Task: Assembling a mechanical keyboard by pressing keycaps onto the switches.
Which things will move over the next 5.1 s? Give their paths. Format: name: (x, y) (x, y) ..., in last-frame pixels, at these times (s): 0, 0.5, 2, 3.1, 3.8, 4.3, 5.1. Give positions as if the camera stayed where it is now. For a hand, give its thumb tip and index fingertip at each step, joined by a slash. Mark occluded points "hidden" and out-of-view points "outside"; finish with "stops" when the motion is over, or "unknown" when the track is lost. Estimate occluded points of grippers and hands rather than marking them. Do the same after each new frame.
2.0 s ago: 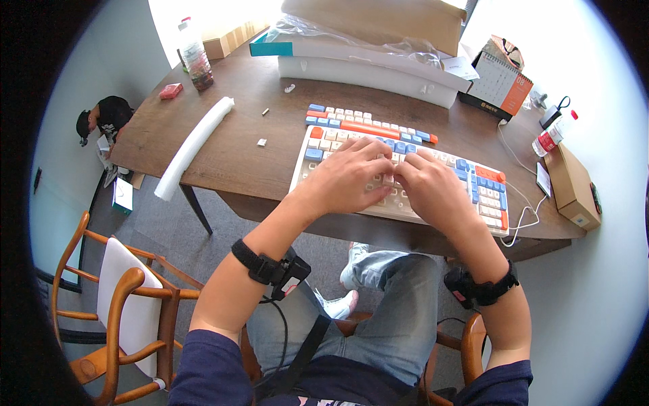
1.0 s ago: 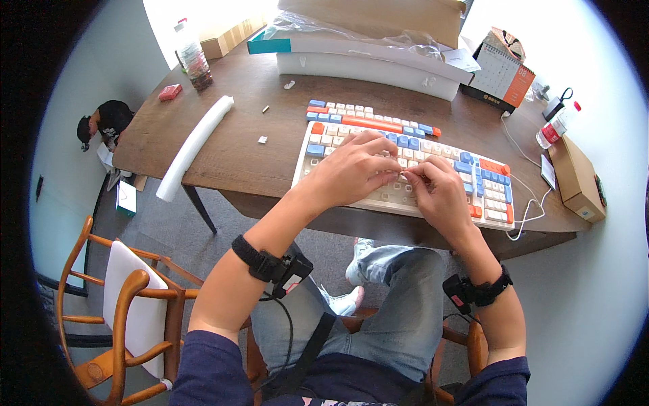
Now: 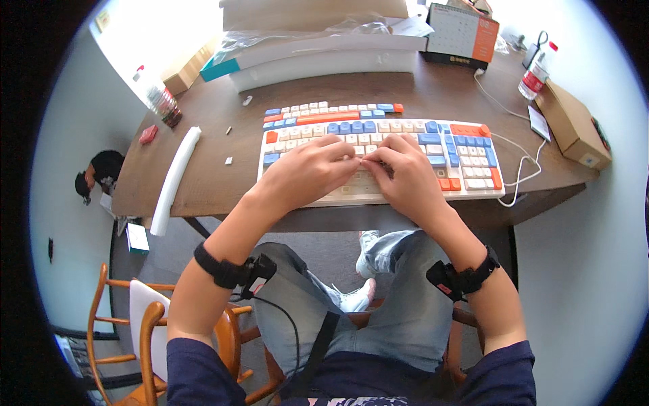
cream keycap: (357, 160) (318, 88) (327, 104) stops
cream keycap: hidden hidden hidden (365, 162) (371, 160) (371, 162) (335, 90)
small metal keycap puller: (362, 160) (357, 163) (352, 164) (379, 150) (377, 155) (381, 158) (372, 160)
left hand: (348, 175)/(352, 167) (317, 91)/(316, 85) (327, 101)/(332, 100) (359, 173)/(360, 157) (362, 170)/(363, 153) (366, 169)/(366, 155) (337, 96)/(334, 90)
right hand: (369, 162)/(373, 162) (363, 167)/(368, 166) (365, 172)/(365, 169) (383, 154)/(387, 152) (386, 160)/(387, 155) (387, 160)/(391, 156) (378, 168)/(385, 164)

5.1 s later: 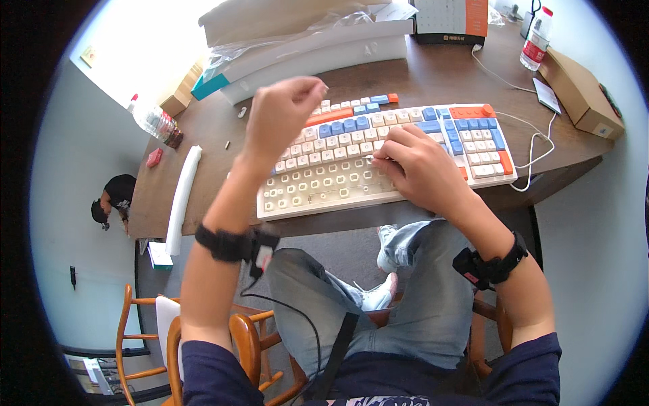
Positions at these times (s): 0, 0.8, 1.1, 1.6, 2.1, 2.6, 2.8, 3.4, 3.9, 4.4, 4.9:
cream keycap: (326, 89) (368, 68) (368, 68) (368, 68) (368, 68) (367, 67) (361, 82) (354, 92) (351, 98) (338, 102) (332, 104)
left hand: (326, 95)/(323, 90) (318, 99)/(317, 97) (320, 99)/(318, 98) (329, 98)/(325, 99) (336, 89)/(332, 88) (361, 71)/(360, 68) (360, 77)/(356, 79) (352, 86)/(351, 87) (353, 92)/(350, 91) (341, 99)/(336, 98) (335, 97)/(330, 97)

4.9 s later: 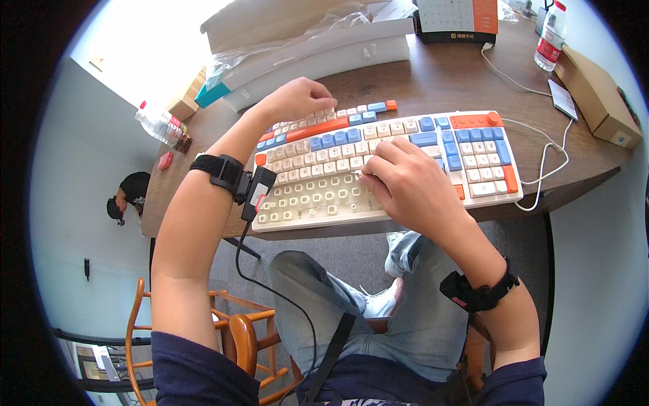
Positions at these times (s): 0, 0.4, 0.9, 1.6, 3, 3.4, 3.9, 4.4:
cream keycap: hidden (361, 173) (361, 173) (363, 175) (347, 139) (344, 87) (341, 99) (337, 105)
small metal keycap puller: (360, 175) (377, 145) (378, 165) (383, 166) (379, 171) (373, 173) stops
left hand: (331, 103)/(328, 102) (353, 158)/(352, 142) (373, 182)/(370, 163) (376, 179)/(372, 162) (350, 152)/(348, 139) (345, 91)/(345, 84) (338, 96)/(341, 92) (330, 96)/(341, 98)
right hand: (367, 180)/(376, 176) (381, 157)/(388, 155) (383, 161)/(391, 158) (388, 169)/(393, 163) (389, 175)/(397, 171) (379, 179)/(388, 175) stops

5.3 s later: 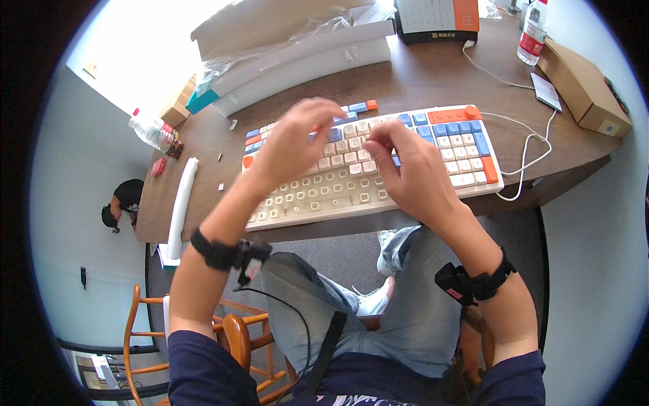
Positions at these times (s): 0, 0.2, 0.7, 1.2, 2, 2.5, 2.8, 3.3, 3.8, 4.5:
cream keycap: (356, 168) (356, 168) (356, 168) (349, 169) (353, 174) (359, 168) (318, 85) (329, 94) (328, 105) hidden
small metal keycap puller: (365, 140) (374, 125) (371, 152) (366, 153) (379, 163) (372, 165) (365, 161) (360, 162) (360, 162) (388, 146)
left hand: (330, 127)/(339, 116) (349, 173)/(354, 155) (362, 175)/(359, 160) (363, 173)/(361, 159) (364, 174)/(364, 159) (355, 172)/(350, 167) (321, 86)/(317, 81) (332, 95)/(329, 92) (328, 100)/(327, 98) (348, 127)/(349, 116)
right hand: (365, 151)/(373, 145) (377, 134)/(384, 132) (372, 153)/(371, 142) (371, 154)/(366, 136) (381, 164)/(387, 153) (375, 168)/(382, 161) (369, 169)/(376, 161) (362, 174)/(369, 162) (363, 174)/(369, 163) (383, 153)/(396, 148)

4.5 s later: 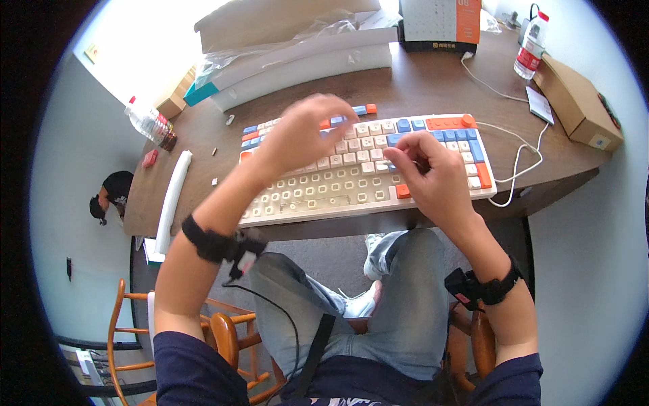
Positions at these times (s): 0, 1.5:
left hand: (348, 127)/(350, 117) (372, 171)/(372, 158)

